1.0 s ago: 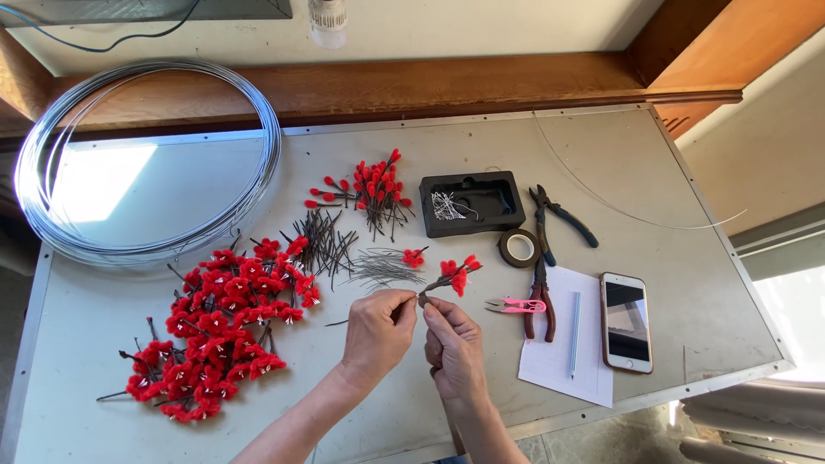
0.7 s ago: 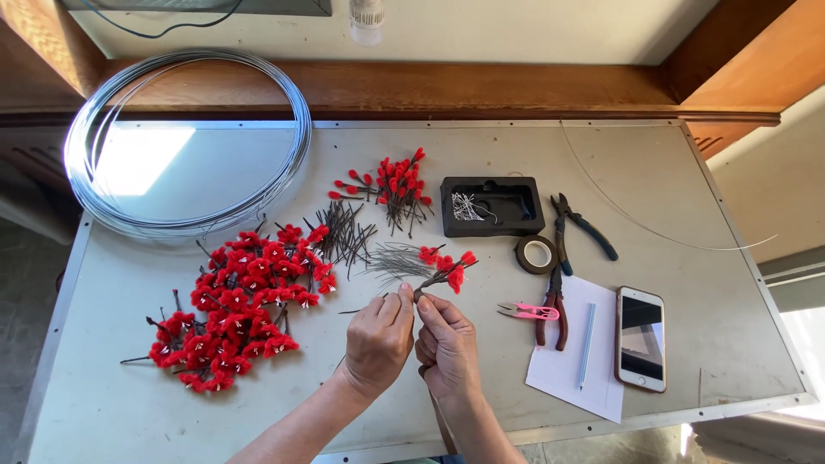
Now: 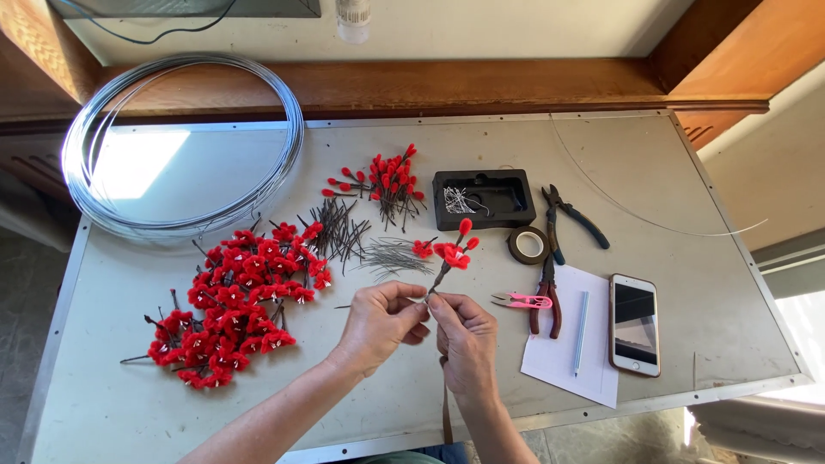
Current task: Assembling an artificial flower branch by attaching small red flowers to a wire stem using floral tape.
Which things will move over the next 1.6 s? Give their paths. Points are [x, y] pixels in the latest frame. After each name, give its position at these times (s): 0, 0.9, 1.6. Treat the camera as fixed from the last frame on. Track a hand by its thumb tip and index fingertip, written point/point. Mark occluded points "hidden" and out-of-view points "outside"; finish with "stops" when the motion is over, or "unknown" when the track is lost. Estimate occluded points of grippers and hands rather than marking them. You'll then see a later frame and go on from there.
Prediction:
red flower branch on wire stem: [442, 272] [477, 284] [417, 277]
left hand: [429, 304]/[430, 290] [463, 296]/[469, 296] [400, 293]/[402, 292]
right hand: [435, 302]/[429, 304] [467, 308]/[463, 312] [405, 308]/[403, 316]

